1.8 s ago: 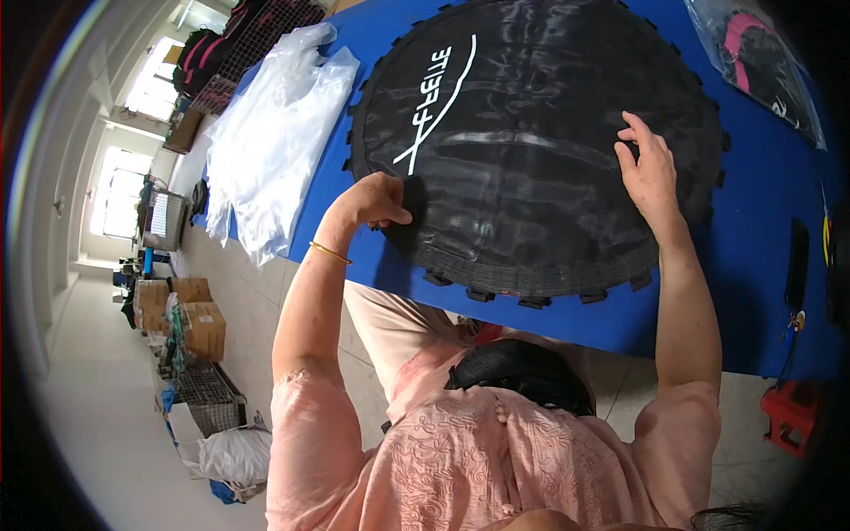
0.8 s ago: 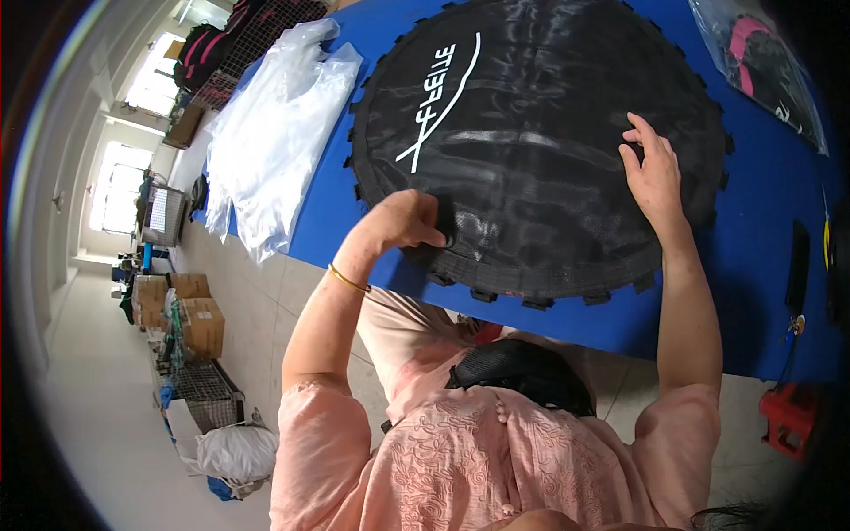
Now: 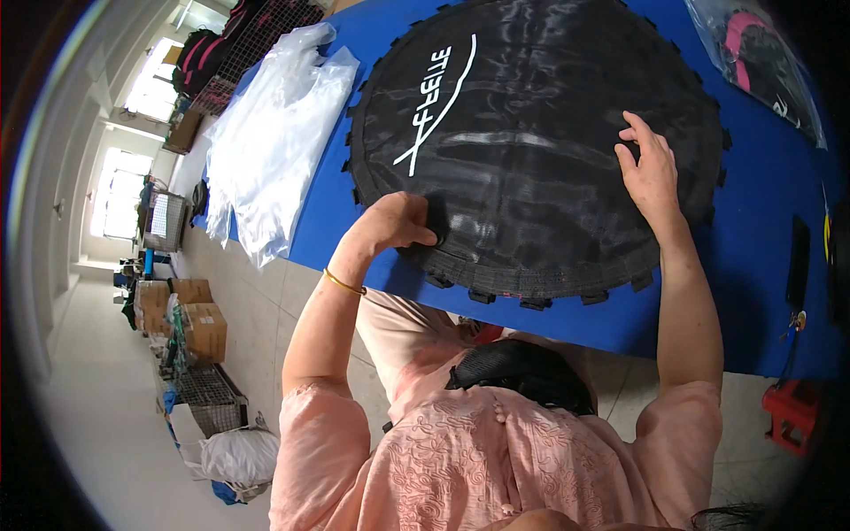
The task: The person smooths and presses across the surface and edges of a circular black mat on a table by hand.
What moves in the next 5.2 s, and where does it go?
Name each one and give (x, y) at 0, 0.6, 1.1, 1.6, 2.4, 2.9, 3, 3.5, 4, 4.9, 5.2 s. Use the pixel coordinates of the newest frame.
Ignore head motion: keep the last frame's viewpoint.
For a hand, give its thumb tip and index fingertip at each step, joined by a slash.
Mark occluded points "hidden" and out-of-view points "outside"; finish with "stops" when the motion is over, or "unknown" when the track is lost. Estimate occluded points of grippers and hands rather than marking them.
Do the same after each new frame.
small black oval ring: (438, 240) (442, 236) (437, 238) (436, 233) (478, 215) (466, 204) stops
left hand: (428, 237)/(414, 228) (434, 236)/(419, 227) (431, 238)/(416, 229) (428, 236)/(411, 227) (468, 221)/(452, 213) (396, 238)/(393, 224) (400, 248)/(392, 231) (411, 255)/(403, 232) (409, 256)/(400, 235) (402, 262)/(397, 237) (398, 259)/(398, 238)

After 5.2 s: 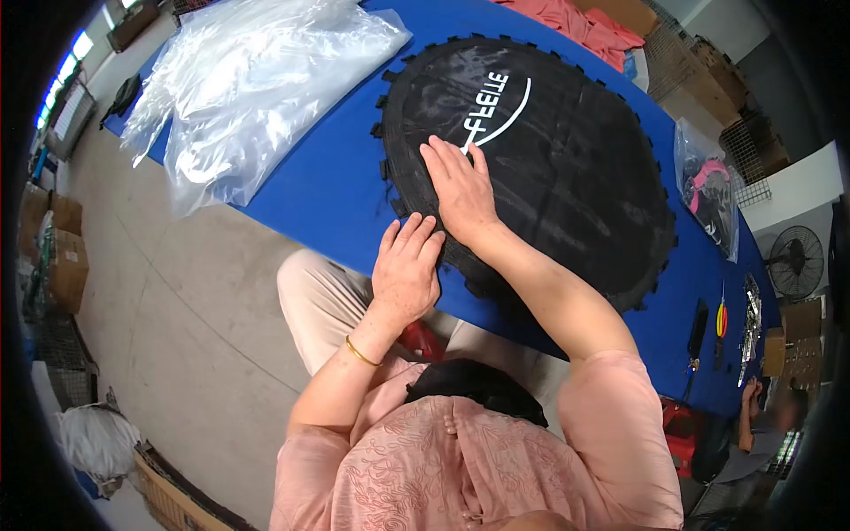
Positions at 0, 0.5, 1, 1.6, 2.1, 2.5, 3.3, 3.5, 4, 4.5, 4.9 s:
round black mat with white logo: (542, 166) (542, 166) (542, 166) (542, 166) (542, 166) (542, 166) (527, 182) (521, 171) stops
left hand: (431, 255)/(441, 233) (431, 256)/(441, 234) (425, 258)/(443, 234) (419, 255)/(438, 236) (473, 284)/(476, 259) (454, 262)/(458, 239) (451, 272)/(438, 239) (453, 248)/(438, 215) (471, 237)/(478, 210) (509, 254)/(500, 225) (419, 184)/(408, 163)
right hand: (444, 178)/(429, 144) (446, 195)/(433, 160) (465, 200)/(459, 169) (607, 214)/(614, 191) (623, 211)/(630, 201) (639, 252)/(648, 239) (640, 260)/(647, 246) (635, 240)/(644, 223) (622, 242)/(631, 221) stops

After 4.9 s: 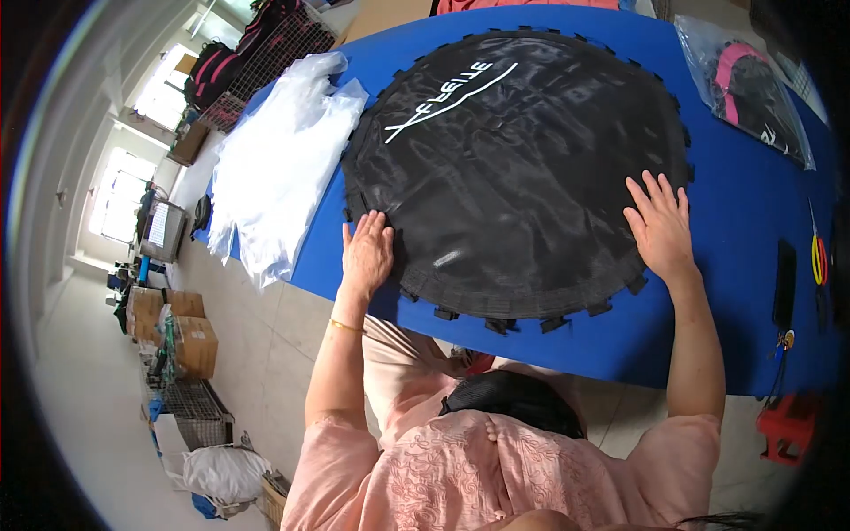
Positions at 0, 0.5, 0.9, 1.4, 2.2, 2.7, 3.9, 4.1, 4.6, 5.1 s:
left hand: (387, 230)/(380, 214) (439, 270)/(446, 243) (478, 274)/(480, 267) (450, 475)/(485, 501) (441, 506)/(442, 500) (512, 415)/(531, 425) (377, 243)/(386, 211) (388, 229)/(398, 195) (470, 227)/(486, 195) (462, 280)/(484, 246)

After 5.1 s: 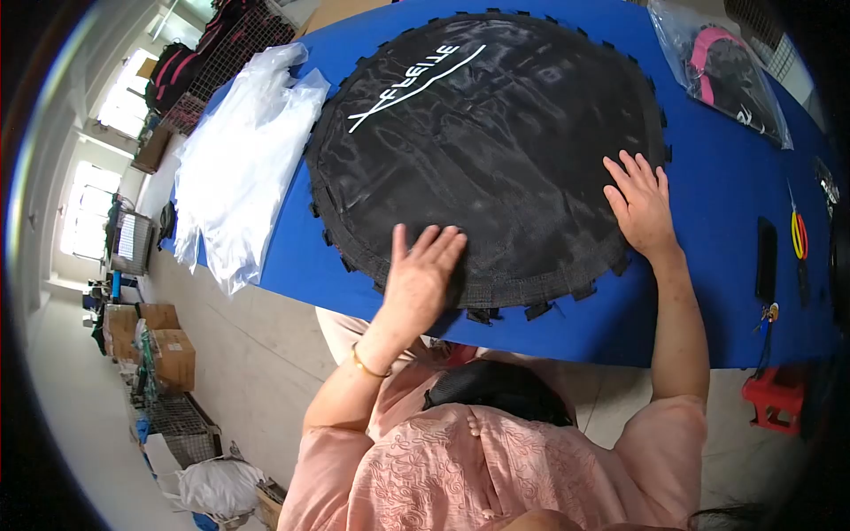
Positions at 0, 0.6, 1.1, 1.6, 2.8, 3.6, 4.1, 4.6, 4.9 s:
small black oval ring: hidden (506, 251) hidden hidden hidden hidden (430, 148) hidden hidden
left hand: (438, 271)/(459, 234) (478, 289)/(508, 254) (555, 247)/(577, 218) (543, 218)/(567, 190) (523, 209)/(548, 180) (411, 198)/(436, 158) (410, 184)/(435, 147) (399, 159)/(420, 121) (383, 171)/(403, 131)

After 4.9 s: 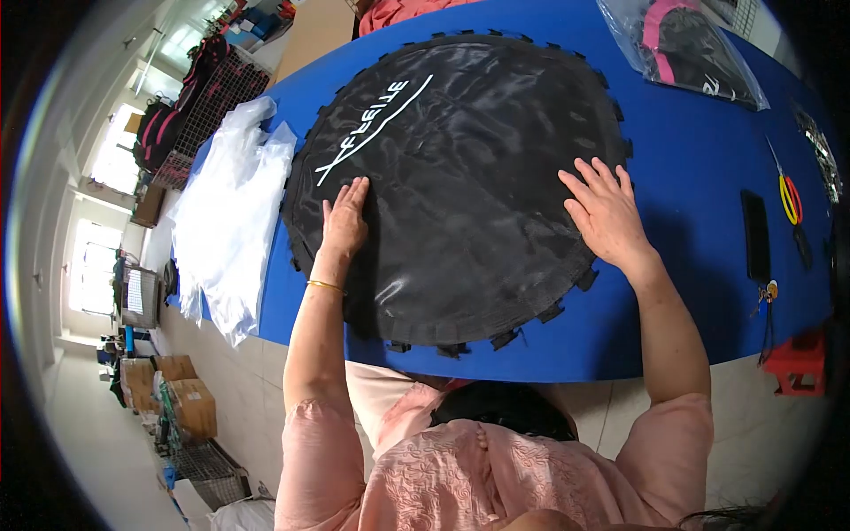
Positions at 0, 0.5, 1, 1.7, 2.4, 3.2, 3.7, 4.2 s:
small black oval ring: hidden hidden hidden (510, 181) (517, 215) (457, 227) (405, 213) (520, 276)
left hand: (351, 219)/(364, 179) (345, 255)/(361, 212) (356, 220)/(368, 179) (486, 216)/(512, 180) (489, 247)/(517, 214) (429, 273)/(460, 228) (381, 258)/(407, 214) (485, 314)/(521, 279)

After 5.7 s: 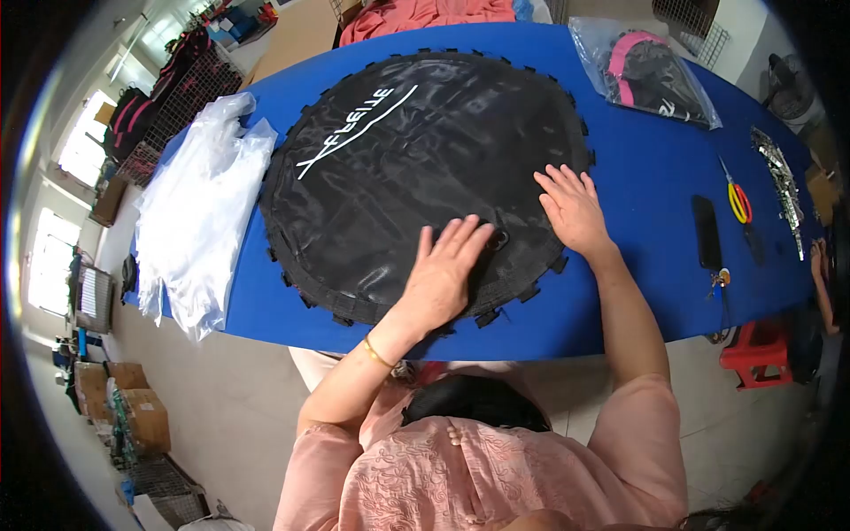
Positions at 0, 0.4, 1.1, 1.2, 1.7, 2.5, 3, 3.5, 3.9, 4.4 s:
round black mat with white logo: (428, 178) (426, 190) (422, 193) stops
left hand: (458, 272)/(486, 226) (367, 289)/(340, 262) (341, 279)/(324, 253) stops
right hand: (546, 197)/(541, 174) (542, 234)/(541, 208) (427, 240)/(414, 207) (443, 211)/(439, 175) (400, 134)/(401, 109) (445, 115)/(455, 92) (350, 159)/(353, 133) (356, 159)/(360, 130) (415, 116)/(425, 91) (424, 132)/(431, 107)

